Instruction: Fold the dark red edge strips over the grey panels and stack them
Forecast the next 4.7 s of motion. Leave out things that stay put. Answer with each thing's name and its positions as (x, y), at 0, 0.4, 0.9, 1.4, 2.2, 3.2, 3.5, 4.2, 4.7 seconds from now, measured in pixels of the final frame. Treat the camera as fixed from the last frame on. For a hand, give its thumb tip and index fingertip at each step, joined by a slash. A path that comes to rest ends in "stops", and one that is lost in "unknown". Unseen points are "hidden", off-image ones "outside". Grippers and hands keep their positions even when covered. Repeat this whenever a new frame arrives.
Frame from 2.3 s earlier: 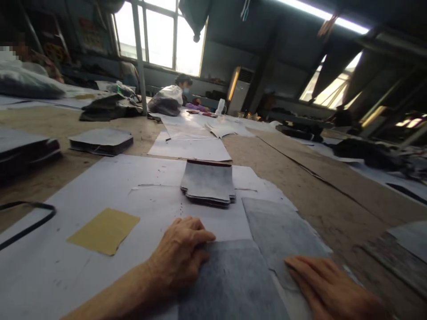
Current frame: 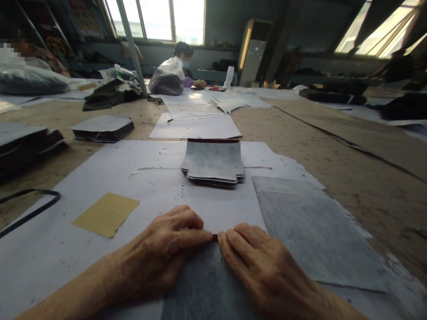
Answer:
grey panel with dark red edge: (208, 286) (206, 292) (194, 290) (196, 285) (205, 288) (253, 288) (252, 283) (251, 280) (245, 285)
left hand: (192, 237)/(216, 242) (173, 241)/(197, 241) (175, 249)/(187, 257) (162, 243)/(183, 238) (153, 227)/(171, 227) (253, 240)/(266, 246) (253, 241)/(264, 252) (244, 257)/(270, 250) (230, 237)/(242, 217)
right hand: (234, 253)/(221, 252) (234, 250)/(212, 239) (207, 253)/(195, 250) (207, 253)/(182, 238) (211, 255)/(177, 240) (300, 268)/(271, 244) (299, 268)/(270, 244) (299, 265)/(273, 246) (316, 249)/(298, 241)

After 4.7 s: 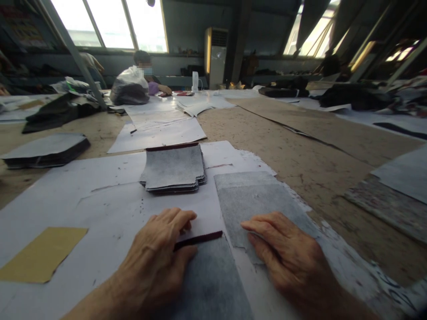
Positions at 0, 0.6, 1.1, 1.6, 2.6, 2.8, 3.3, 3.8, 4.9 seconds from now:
grey panel with dark red edge: (199, 289) (197, 279) (205, 253) (184, 216) (174, 169) stops
grey panel with dark red edge: (260, 203) (260, 203) (260, 203) (260, 203) (260, 203) (260, 203) (264, 211) (260, 207) hidden
left hand: (186, 243)/(196, 220) (185, 247)/(187, 256) (184, 239)/(184, 247) (142, 202)/(139, 219) unknown
right hand: (255, 234)/(241, 231) (203, 246)/(203, 257) (221, 232)/(222, 246) (220, 192)/(225, 200) (197, 145)/(198, 140) (231, 184)/(228, 183) (297, 263)/(257, 237) (295, 241)/(267, 233) unknown

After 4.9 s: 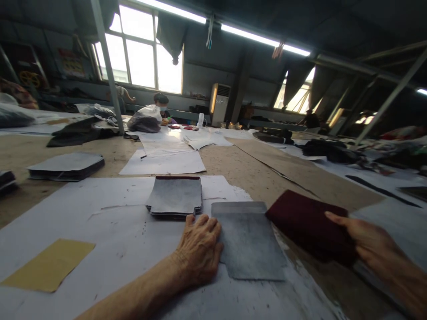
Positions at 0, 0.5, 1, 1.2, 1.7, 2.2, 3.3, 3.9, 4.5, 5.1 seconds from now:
grey panel with dark red edge: hidden (282, 280) (157, 309) (167, 316) (162, 312) (159, 311) (139, 318) outside (138, 314) (139, 316)
left hand: (220, 244)/(224, 233) (204, 223)/(205, 238) (148, 273)/(161, 265) (148, 270)/(170, 253) (147, 269)/(168, 272) (150, 283)/(170, 278) (124, 284)/(149, 275) (122, 287)/(138, 287) (102, 308)/(108, 316) (104, 305)/outside

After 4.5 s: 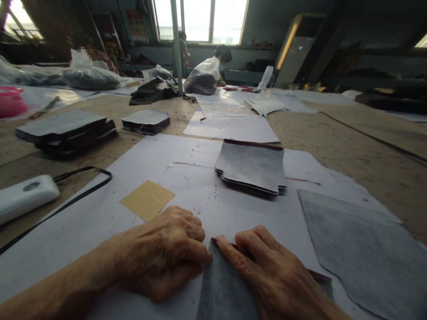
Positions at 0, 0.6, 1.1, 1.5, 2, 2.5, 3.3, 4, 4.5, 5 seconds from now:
grey panel with dark red edge: (237, 298) (236, 298) outside outside outside outside outside outside hidden outside
left hand: (193, 264)/(199, 275) (195, 263)/(188, 274) (204, 251)/(205, 263) (290, 277)/(320, 284) (311, 287)/(339, 289) (319, 292)/(346, 287) (305, 295)/(328, 276) (314, 292)/(333, 310) outside (347, 309)/outside
right hand: (242, 267)/(219, 241) (246, 268)/(215, 243) (326, 277)/(293, 259) outside/(367, 318) outside/(338, 296) outside/(340, 294) outside/(356, 299) outside outside outside/(349, 319)

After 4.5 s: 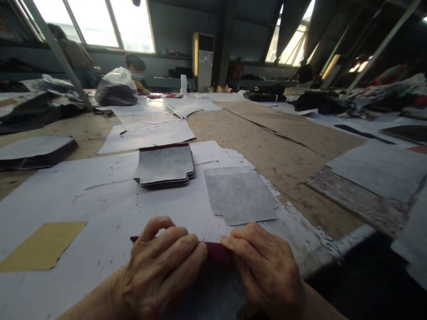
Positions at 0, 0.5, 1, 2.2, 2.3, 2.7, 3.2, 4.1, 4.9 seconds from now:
grey panel with dark red edge: (213, 292) (195, 275) (197, 254) (189, 244) (190, 244) (195, 239) (192, 244) (186, 252) (181, 257)
left hand: (193, 261)/(206, 252) (201, 229)/(203, 241) (188, 220)/(183, 235) (182, 204)/(176, 223) (181, 203)/(179, 220) (181, 210)/(184, 213) (180, 217)/(195, 207) (178, 221)/(187, 220) (172, 212)/(185, 217)
right hand: (235, 247)/(221, 249) (207, 236)/(202, 233) (210, 200)/(221, 219) (210, 207)/(210, 213) (210, 206)/(211, 211) (212, 205)/(213, 211) (197, 211)/(198, 221) (190, 221)/(190, 234) (199, 225)/(201, 235)

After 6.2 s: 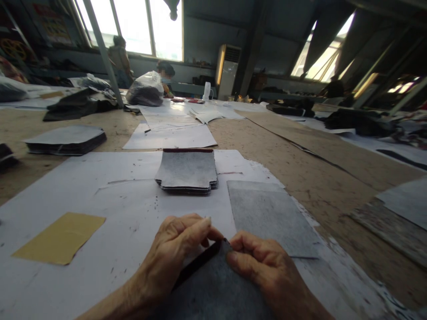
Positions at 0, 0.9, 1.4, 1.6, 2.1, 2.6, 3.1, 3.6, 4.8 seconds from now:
grey panel with dark red edge: (213, 293) (216, 293) (220, 296) (224, 300) (226, 290) (225, 292) (231, 281) (230, 264) (189, 163)
left hand: (210, 225)/(218, 244) (220, 241)/(218, 252) (219, 242)/(217, 251) (219, 243)/(218, 252) (215, 249)/(213, 261) (216, 249)/(212, 261) (220, 250)/(214, 267) (192, 213)/(186, 227) (164, 167)/(160, 159)
right hand: (229, 253)/(232, 266) (227, 252)/(231, 268) (229, 242)/(223, 246) (228, 240)/(221, 246) (238, 226)/(239, 252) (238, 227)/(233, 244) (247, 231)/(255, 255) (265, 204)/(273, 222) (204, 134)/(207, 139)

